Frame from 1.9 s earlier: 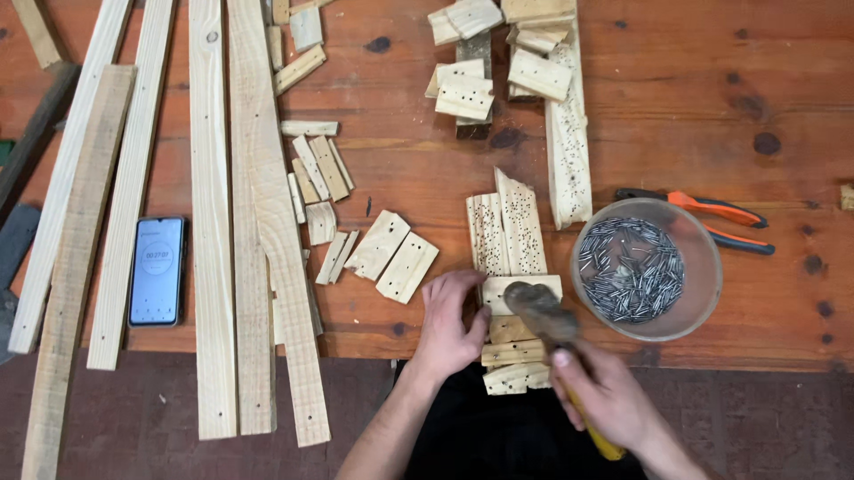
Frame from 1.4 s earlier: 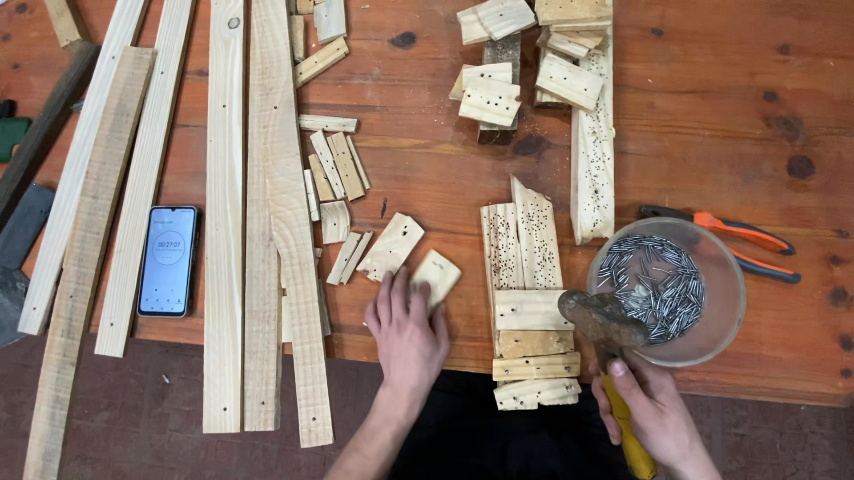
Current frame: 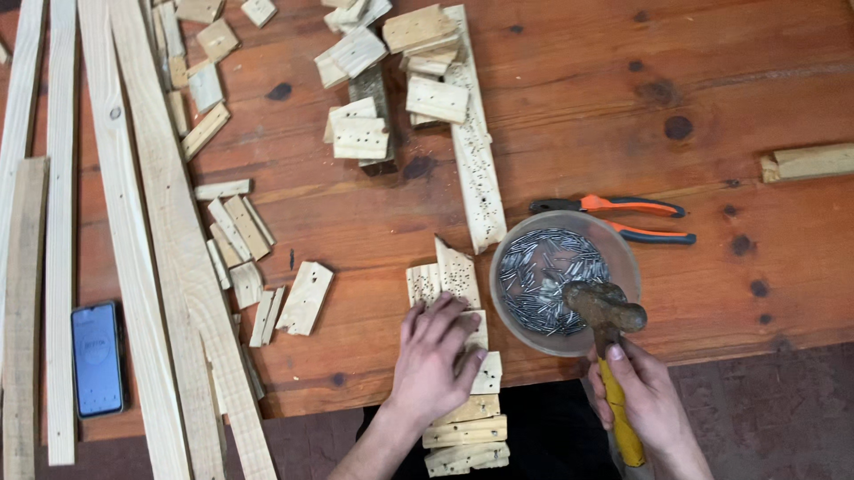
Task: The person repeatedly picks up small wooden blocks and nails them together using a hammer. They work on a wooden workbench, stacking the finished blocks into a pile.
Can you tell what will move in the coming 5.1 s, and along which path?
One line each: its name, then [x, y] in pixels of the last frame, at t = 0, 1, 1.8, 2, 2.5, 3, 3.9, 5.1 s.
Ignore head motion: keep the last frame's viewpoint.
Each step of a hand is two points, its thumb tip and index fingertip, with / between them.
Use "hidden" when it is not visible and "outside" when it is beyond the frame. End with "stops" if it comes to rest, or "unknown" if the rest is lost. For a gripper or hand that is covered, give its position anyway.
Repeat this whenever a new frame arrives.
hammer with yellow handle: [610, 357] [610, 353] [612, 356] [599, 359] [577, 375] [554, 382] [529, 386] [543, 392]
small steel nail: hidden hidden [479, 300] [459, 316] hidden hidden [475, 322] [477, 322]
left hand: [483, 352]/[479, 319] [529, 304]/[543, 288] [488, 299]/[490, 296] [457, 318]/[463, 318] [473, 330]/[472, 337] [474, 331]/[473, 330] [474, 334]/[471, 299] [458, 346]/[462, 330]
right hand: [610, 346]/[589, 361] [613, 341]/[589, 354] [617, 343]/[589, 357] [603, 348]/[575, 363] [584, 365]/[558, 380] [554, 374]/[537, 389] [525, 379]/[528, 405] [542, 395]/[526, 402]

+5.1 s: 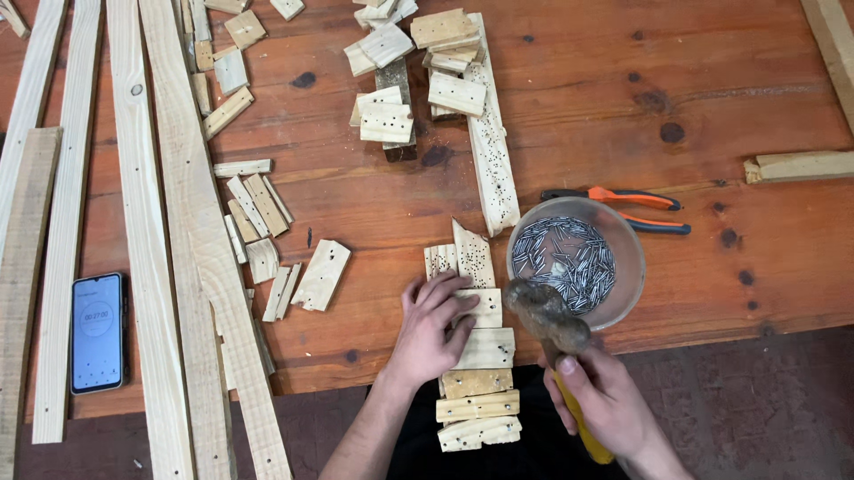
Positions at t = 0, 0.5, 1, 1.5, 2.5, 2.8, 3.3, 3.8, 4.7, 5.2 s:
hammer with yellow handle: [560, 357] [545, 351] [532, 354] [604, 339] [603, 339] [606, 340] [607, 340] [598, 350] [515, 351] [488, 351]
small steel nail: hidden hidden hidden hidden hidden hidden [545, 280] [439, 294] [438, 307] [436, 312]
left hand: [475, 321]/[479, 305] [473, 319]/[479, 305] [474, 319]/[480, 306] [519, 279]/[520, 272] [526, 263]/[528, 251] [526, 267]/[531, 257] [541, 280]/[540, 277] [436, 296]/[440, 295] [435, 315]/[432, 300] [440, 314]/[417, 282]
right hand: [562, 358]/[543, 370] [535, 353]/[533, 372] [526, 348]/[534, 374] [607, 332]/[583, 348] [609, 330]/[581, 346] [611, 329]/[584, 346] [612, 327]/[586, 346] [600, 336]/[579, 356] [509, 341]/[502, 362] [480, 336]/[479, 361]

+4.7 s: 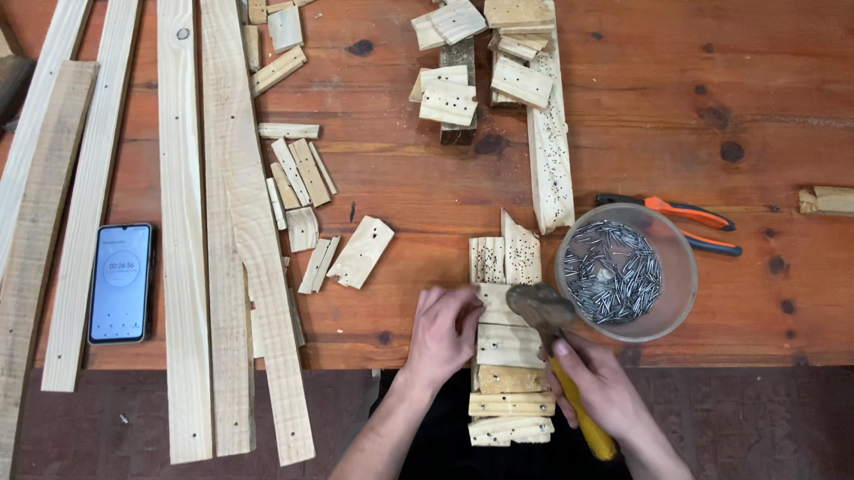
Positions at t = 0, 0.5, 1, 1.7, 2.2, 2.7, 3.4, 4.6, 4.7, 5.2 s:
hammer with yellow handle: [558, 355] [532, 352] [530, 351] [633, 346] [639, 355] [618, 351] [610, 342] [640, 355] stops
pale wooden block with chipped end: [360, 252] [360, 252] [360, 252] [360, 252] [360, 252] [360, 252] [507, 257] [517, 289] stops
left hand: [478, 308]/[478, 294] [482, 308]/[466, 273] [480, 323]/[450, 263] [510, 301]/[512, 281] [604, 286]/[607, 276] [440, 283]/[435, 271] [502, 282]/[506, 262] [603, 290]/[596, 291] [582, 287]/[594, 281] [588, 274]/[587, 276]
right hand: [555, 344]/[541, 364] [527, 336]/[518, 361] [525, 340]/[522, 366] [639, 338]/[622, 357] [646, 345]/[617, 356] [624, 342]/[596, 356] [617, 336]/[587, 348] [651, 343]/[617, 354] stops

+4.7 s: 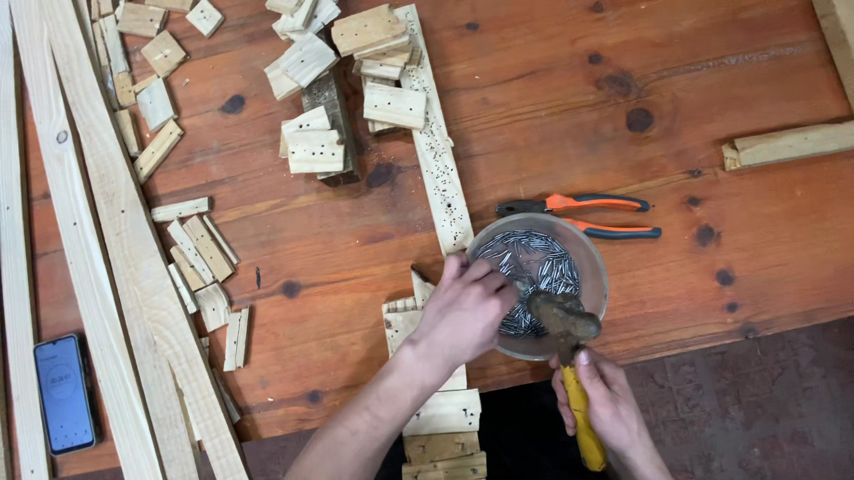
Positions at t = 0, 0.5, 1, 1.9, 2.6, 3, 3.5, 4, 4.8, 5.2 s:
hammer with yellow handle: [570, 365] [569, 365] [570, 365] [536, 382] [495, 382] [514, 393] [521, 394] [518, 388] [545, 376] [579, 371]
left hand: [490, 314]/[500, 306] [504, 292]/[506, 292] [446, 329]/[446, 328] [451, 334]/[455, 338] [448, 337]/[438, 306] [452, 370]/[437, 320] [443, 359]/[434, 324] [438, 359]/[429, 324] [436, 355]/[430, 322] [490, 321]/[487, 322]
right hand: [579, 352]/[550, 367] [579, 351]/[549, 370] [575, 351]/[551, 370] [540, 370]/[520, 385] [490, 373]/[489, 391] [514, 387]/[509, 412] [520, 386]/[525, 415] [519, 387]/[502, 400] [544, 369]/[542, 396] [581, 357]/[561, 376]

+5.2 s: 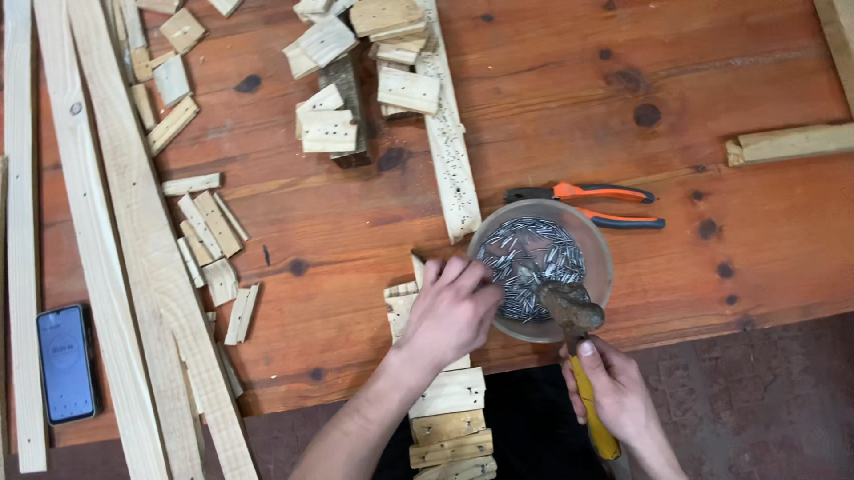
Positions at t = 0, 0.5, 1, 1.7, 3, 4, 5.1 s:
left hand: [496, 300]/[492, 302] [510, 300]/[512, 299] [516, 314]/[516, 293] [528, 304]/[537, 307] [496, 297]/[515, 279] [500, 281]/[504, 282] [507, 285]/[520, 281]

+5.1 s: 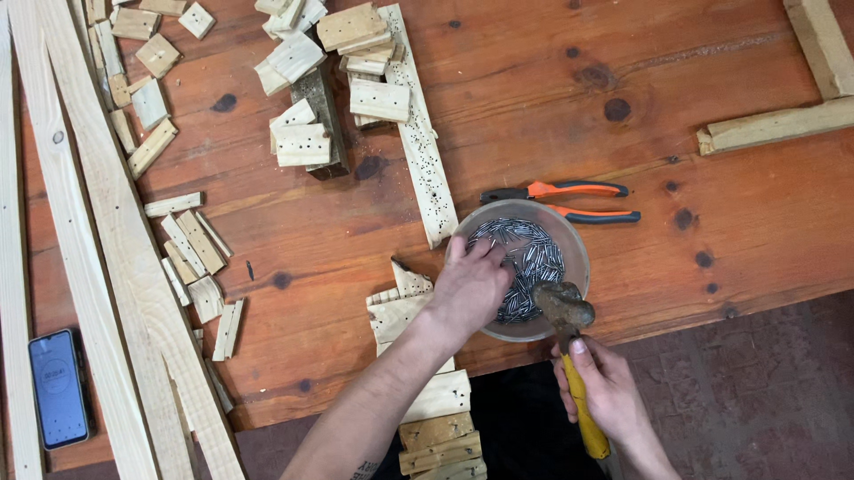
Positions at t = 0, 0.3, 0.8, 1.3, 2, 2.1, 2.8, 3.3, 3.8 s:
hammer with yellow handle: [570, 355] [574, 355] [560, 351] [506, 355] [463, 355] [448, 360] [461, 379] [436, 373] [518, 376]
small steel nail: hidden hidden [440, 296] [380, 321] [382, 325] [383, 325] stops
left hand: [491, 285]/[504, 281] [496, 274]/[502, 273] [441, 297]/[439, 294] [377, 325]/[376, 327] [377, 326]/[378, 329] [380, 325]/[374, 329] [390, 353]/[370, 307] stops
right hand: [576, 340]/[553, 356] [580, 342]/[555, 358] [563, 335]/[540, 355] [507, 341]/[493, 357] [461, 343]/[454, 358] [444, 349]/[442, 366] [460, 386]/[453, 386] [436, 381]/[435, 385] [517, 371]/[509, 390]

